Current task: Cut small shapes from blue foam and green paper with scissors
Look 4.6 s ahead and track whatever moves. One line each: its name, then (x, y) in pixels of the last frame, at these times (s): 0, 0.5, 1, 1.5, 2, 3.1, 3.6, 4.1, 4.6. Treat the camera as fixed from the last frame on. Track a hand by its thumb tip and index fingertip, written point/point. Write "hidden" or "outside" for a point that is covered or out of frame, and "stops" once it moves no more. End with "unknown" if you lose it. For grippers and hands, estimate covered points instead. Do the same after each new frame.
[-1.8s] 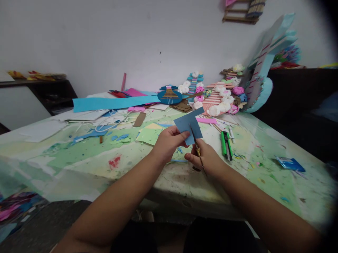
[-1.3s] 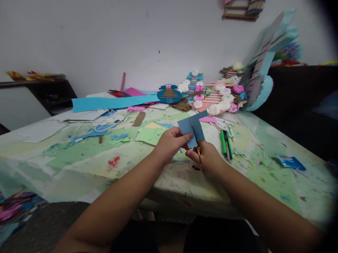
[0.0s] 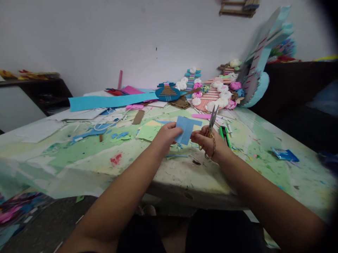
gold-handled scissors: (210, 129) (207, 132) (212, 131) (194, 143) (196, 143) hidden (196, 142) stops
blue foam sheet: (186, 130) (190, 131) (197, 118) (183, 110) (189, 114) (191, 113) (190, 114) (190, 114) (187, 115)
left hand: (182, 131)/(183, 130) (188, 131)/(187, 132) (193, 129)/(191, 133) (182, 122)/(180, 127) (185, 125)/(182, 130) stops
right hand: (195, 137)/(203, 134) (194, 138)/(202, 133) (195, 133)/(205, 131) (184, 149)/(191, 148) (188, 146)/(190, 147) unknown

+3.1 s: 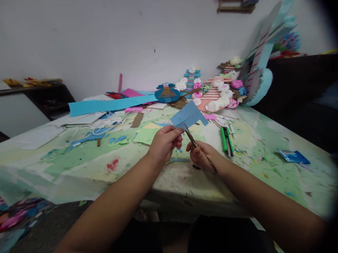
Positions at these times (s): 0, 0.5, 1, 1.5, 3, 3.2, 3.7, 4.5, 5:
gold-handled scissors: hidden (195, 145) (195, 145) (195, 144) (207, 136) (207, 135) (210, 133) (214, 131) (210, 132)
blue foam sheet: (188, 115) (187, 116) (187, 116) (184, 118) (174, 146) (177, 146) (184, 139) (191, 132) (188, 131)
left hand: (183, 129)/(179, 135) (183, 129)/(179, 134) (183, 129)/(178, 135) (182, 129)/(178, 133) (170, 147)/(160, 138) (178, 150)/(167, 132) (181, 142)/(182, 141) (190, 139)/(187, 143) (187, 137)/(186, 142)

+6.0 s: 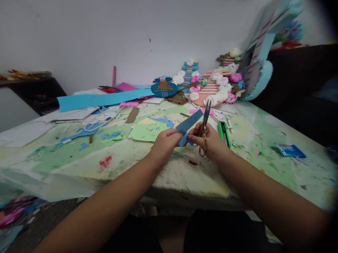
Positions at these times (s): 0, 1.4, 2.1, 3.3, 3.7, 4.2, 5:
gold-handled scissors: (204, 128) (198, 145) (197, 144) (201, 146) (199, 147) (196, 147) (216, 126)
blue foam sheet: (189, 124) (173, 111) (171, 110) (173, 117) (175, 119) (174, 120) (177, 121)
left hand: (183, 136)/(187, 140) (174, 124)/(172, 127) (172, 124)/(169, 127) (175, 135)/(174, 136) (178, 138)/(177, 140) (176, 136)/(175, 136) (180, 137)/(179, 135)
right hand: (189, 137)/(197, 130) (200, 142)/(190, 158) (202, 140)/(192, 155) (215, 138)/(201, 162) (211, 140)/(196, 162) (204, 146)/(195, 163) (204, 135)/(205, 134)

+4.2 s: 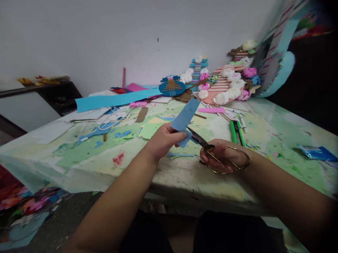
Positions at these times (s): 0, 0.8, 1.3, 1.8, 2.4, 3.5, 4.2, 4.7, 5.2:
gold-handled scissors: (208, 147) (230, 125) (230, 126) (221, 127) (204, 142) (203, 141) (215, 133) (208, 134) (206, 139)
blue foam sheet: (185, 119) (188, 120) (187, 131) (183, 151) stops
small blue foam piece: hidden hidden (202, 134) (197, 133) (187, 121) (194, 128) (187, 127) (186, 129) (190, 133)
left hand: (187, 135)/(186, 136) (191, 136)/(190, 134) (194, 136)/(187, 140) (199, 137)/(199, 139) (188, 126)/(187, 128) (194, 132)/(193, 133) (188, 126)/(188, 128) (187, 129)/(186, 130) (191, 133)/(189, 135)
right hand: (217, 146)/(207, 163) (217, 134)/(217, 133) (209, 131)/(221, 125) (203, 133)/(210, 127) (191, 149)/(203, 147) (192, 149)/(205, 148) (205, 143)/(210, 131) (213, 137)/(210, 133) (211, 136)/(210, 138)

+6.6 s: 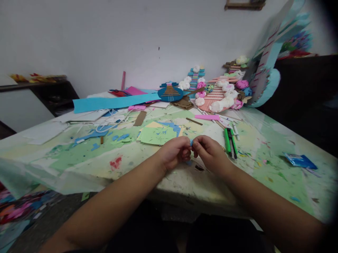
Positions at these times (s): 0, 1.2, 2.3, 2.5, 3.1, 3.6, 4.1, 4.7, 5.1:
gold-handled scissors: hidden hidden hidden hidden (203, 146) (205, 135) (214, 127) (222, 130) (205, 139)
small blue foam piece: (192, 143) (195, 143) (194, 139) (195, 139) (187, 140) (185, 137) (191, 140) (192, 141) (193, 142)
left hand: (191, 145)/(188, 148) (197, 147)/(192, 153) (196, 142)/(193, 145) (196, 140)/(194, 141) (190, 141)/(187, 139) (188, 138)/(186, 136) (192, 140)/(190, 138) (193, 142)/(191, 139) (194, 142)/(193, 140)
right hand: (193, 143)/(193, 148) (197, 144)/(200, 137) (200, 140)/(211, 139) (196, 143)/(207, 140) (205, 151)/(210, 149) (203, 141)/(206, 142) (207, 128)/(206, 130) (235, 120)/(216, 142) (204, 140)/(206, 155)

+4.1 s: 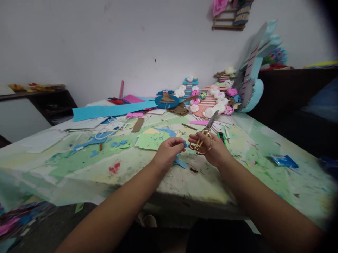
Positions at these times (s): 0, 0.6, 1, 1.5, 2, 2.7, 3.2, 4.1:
gold-handled scissors: (205, 132) (211, 135) (198, 143) (206, 136) (203, 139) (203, 138) (196, 145) (193, 165)
small blue foam piece: (185, 144) (186, 146) (187, 146) (186, 146) (186, 147) (186, 146) (180, 143) (166, 135)
left hand: (186, 144)/(184, 142) (187, 146)/(185, 143) (188, 146)/(187, 144) (187, 147)/(186, 145) (187, 147)/(187, 146) (187, 147)/(187, 145) (181, 141)/(179, 139) (166, 134)/(163, 132)
right hand: (199, 133)/(198, 135) (221, 126)/(207, 146) (197, 144)/(199, 157) (205, 132)/(198, 145) (198, 138)/(195, 147) (199, 140)/(199, 151) (193, 151)/(202, 151) (195, 169)/(199, 166)

